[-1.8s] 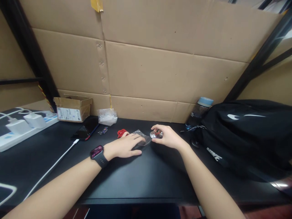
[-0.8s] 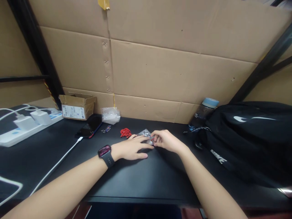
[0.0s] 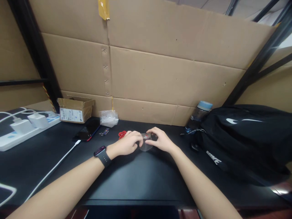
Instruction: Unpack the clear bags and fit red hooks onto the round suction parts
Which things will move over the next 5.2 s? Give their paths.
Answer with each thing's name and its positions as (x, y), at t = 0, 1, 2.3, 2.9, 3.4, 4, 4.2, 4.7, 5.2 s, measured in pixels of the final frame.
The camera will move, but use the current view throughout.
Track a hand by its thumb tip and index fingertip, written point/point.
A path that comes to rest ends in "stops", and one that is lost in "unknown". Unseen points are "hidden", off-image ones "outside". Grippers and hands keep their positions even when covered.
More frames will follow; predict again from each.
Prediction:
small clear plastic bag: (146, 142) (145, 139) (146, 129) (157, 127) (165, 125) stops
pair of suction cups with red hooks: (146, 137) (146, 138) (147, 129) (158, 127) hidden hidden hidden hidden hidden
round clear suction cup: hidden hidden hidden hidden (162, 135) (161, 135) (161, 133) (158, 132) (157, 133)
left hand: (136, 144)/(141, 147) (140, 140)/(140, 139) (136, 138)/(141, 133) (142, 144)/(145, 141) (134, 136)/(139, 134) (128, 140)/(128, 138) stops
right hand: (148, 141)/(147, 134) (154, 140)/(148, 136) (145, 136)/(146, 132) (158, 128)/(159, 132) (161, 132)/(161, 131) (161, 137)/(160, 131) (160, 135)/(159, 129) (157, 136)/(155, 130) (156, 137)/(154, 131)

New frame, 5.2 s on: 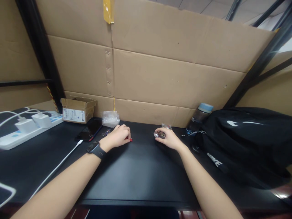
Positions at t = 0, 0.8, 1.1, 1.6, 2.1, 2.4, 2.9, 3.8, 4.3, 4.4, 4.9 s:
round clear suction cup: (158, 134) (156, 132) (147, 133) (146, 134) (146, 134) (146, 134) (146, 134) (144, 137) stops
small red hook: (130, 139) (135, 130) (142, 132) (145, 134) (145, 135) (145, 135) (145, 135) (144, 137) (145, 136) stops
left hand: (129, 139)/(129, 140) (134, 132)/(132, 133) (142, 133)/(141, 132) (144, 134)/(144, 134) (144, 135)/(145, 135) (145, 136)/(145, 137) (145, 136)/(146, 138) (143, 139)/(145, 140) (145, 138)/(147, 138) (145, 138)/(147, 139) (147, 137)/(142, 132)
right hand: (157, 139)/(155, 132) (154, 139)/(153, 130) (148, 141)/(148, 129) (147, 142)/(148, 128) (147, 143)/(148, 128) (147, 142)/(148, 128) (146, 143)/(148, 129) (144, 146)/(147, 133) (145, 144)/(146, 135) stops

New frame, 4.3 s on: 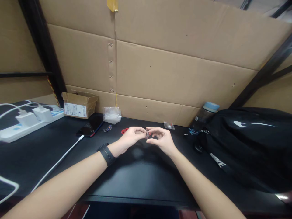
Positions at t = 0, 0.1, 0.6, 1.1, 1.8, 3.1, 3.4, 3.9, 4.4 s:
round clear suction cup: (147, 134) (147, 134) (147, 136) (147, 133) (150, 135) (146, 145) stops
small red hook: (148, 134) (148, 134) (150, 135) (149, 133) hidden (147, 143) stops
round clear suction cup: hidden hidden hidden hidden hidden (165, 134) (165, 134) (149, 133) (147, 132)
small red hook: hidden hidden hidden hidden hidden (126, 130) (132, 134) (144, 133) (145, 132)
left hand: (148, 136)/(149, 136) (148, 136)/(149, 137) (150, 135)/(144, 129) (150, 133)/(144, 128) (150, 135)/(151, 138) (129, 133)/(129, 133) (133, 135)/(132, 135) (145, 134)/(144, 132) (145, 132)/(146, 132)
right hand: (147, 142)/(149, 133) (147, 143)/(148, 133) (148, 144)/(148, 133) (150, 135)/(149, 133) (152, 133)/(151, 136) (164, 138)/(162, 132) (164, 136)/(163, 131) (148, 140)/(149, 128) (145, 140)/(149, 127)

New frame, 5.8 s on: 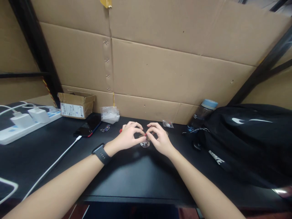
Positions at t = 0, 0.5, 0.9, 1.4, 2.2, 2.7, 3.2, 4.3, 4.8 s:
round clear suction cup: (145, 144) (144, 144) (145, 139) (145, 134) (145, 135) (149, 134) (155, 129) (154, 140) (152, 138)
small red hook: (145, 142) (145, 142) (147, 139) (147, 133) (148, 134) (152, 133) (158, 131) hidden hidden
round clear suction cup: (146, 136) (139, 133) (140, 132) (144, 133) (143, 134) (147, 134) (154, 129) (153, 141) (150, 139)
small red hook: (146, 135) (138, 132) (138, 131) (141, 132) (141, 134) (144, 135) (152, 131) hidden hidden
small clear plastic bag: hidden hidden hidden hidden hidden (112, 113) (125, 113) (146, 135) (146, 134)
left hand: (146, 138)/(145, 137) (139, 131)/(140, 133) (139, 131)/(139, 133) (143, 133)/(143, 133) (142, 134)/(143, 134) (114, 119)/(113, 115) (123, 118)/(122, 119) (145, 156)/(151, 149) (145, 156)/(153, 149)
right hand: (148, 133)/(147, 135) (145, 143)/(143, 141) (147, 138)/(146, 139) (147, 134)/(147, 133) (145, 140)/(143, 129) (147, 138)/(146, 128) (155, 135)/(154, 123) (153, 147)/(152, 138) (153, 143)/(151, 136)

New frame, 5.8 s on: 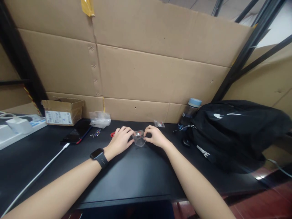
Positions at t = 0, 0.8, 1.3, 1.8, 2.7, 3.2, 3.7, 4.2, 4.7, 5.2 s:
small clear plastic bag: (139, 138) (139, 138) (137, 136) (141, 127) (140, 126) (143, 125) (149, 124) stops
round clear suction cup: (154, 133) (154, 133) (154, 133) (154, 133) (154, 133) (154, 133) (154, 133) (154, 133) (147, 131) (136, 132)
small red hook: hidden hidden hidden hidden hidden hidden hidden (120, 135) (129, 141) (134, 132)
left hand: (132, 140)/(135, 137) (135, 138)/(137, 137) (132, 136)/(134, 131) (129, 134)/(131, 132) (129, 135)/(132, 135) (130, 137)/(132, 136) (115, 132)/(122, 130) (118, 138)/(118, 139) (129, 139)/(128, 141) (132, 132)/(132, 133)
right hand: (146, 139)/(145, 137) (143, 142)/(137, 137) (143, 136)/(141, 129) (141, 135)/(141, 130) (139, 133)/(138, 128) (139, 132)/(141, 127) (151, 133)/(151, 127) (155, 136)/(153, 129) (147, 136)/(146, 127) (138, 139)/(140, 127)

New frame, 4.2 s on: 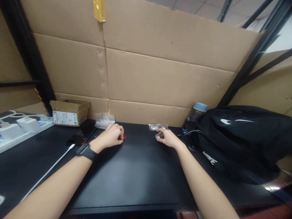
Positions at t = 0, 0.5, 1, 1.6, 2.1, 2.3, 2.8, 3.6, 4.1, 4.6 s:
round clear suction cup: (159, 136) (152, 134) (143, 136) (140, 133) (141, 134) (140, 134) (140, 135) (142, 141) (147, 144) (149, 142)
small red hook: (124, 137) (133, 144) (138, 135) (139, 135) (139, 135) (139, 134) (140, 135) (142, 140) (148, 141) (149, 139)
left hand: (122, 140)/(121, 141) (132, 142)/(132, 144) (137, 135)/(136, 135) (138, 134)/(139, 137) (138, 135)/(139, 136) (138, 134)/(139, 134) (138, 135)/(139, 137) (142, 142)/(142, 139) (124, 129)/(126, 128) (119, 135)/(118, 136)
right hand: (158, 140)/(156, 132) (151, 139)/(150, 130) (142, 142)/(144, 130) (139, 143)/(141, 130) (139, 143)/(142, 132) (139, 142)/(143, 132) (139, 141)/(143, 135) (144, 137)/(142, 139) (149, 139)/(149, 141) (160, 138)/(159, 133)

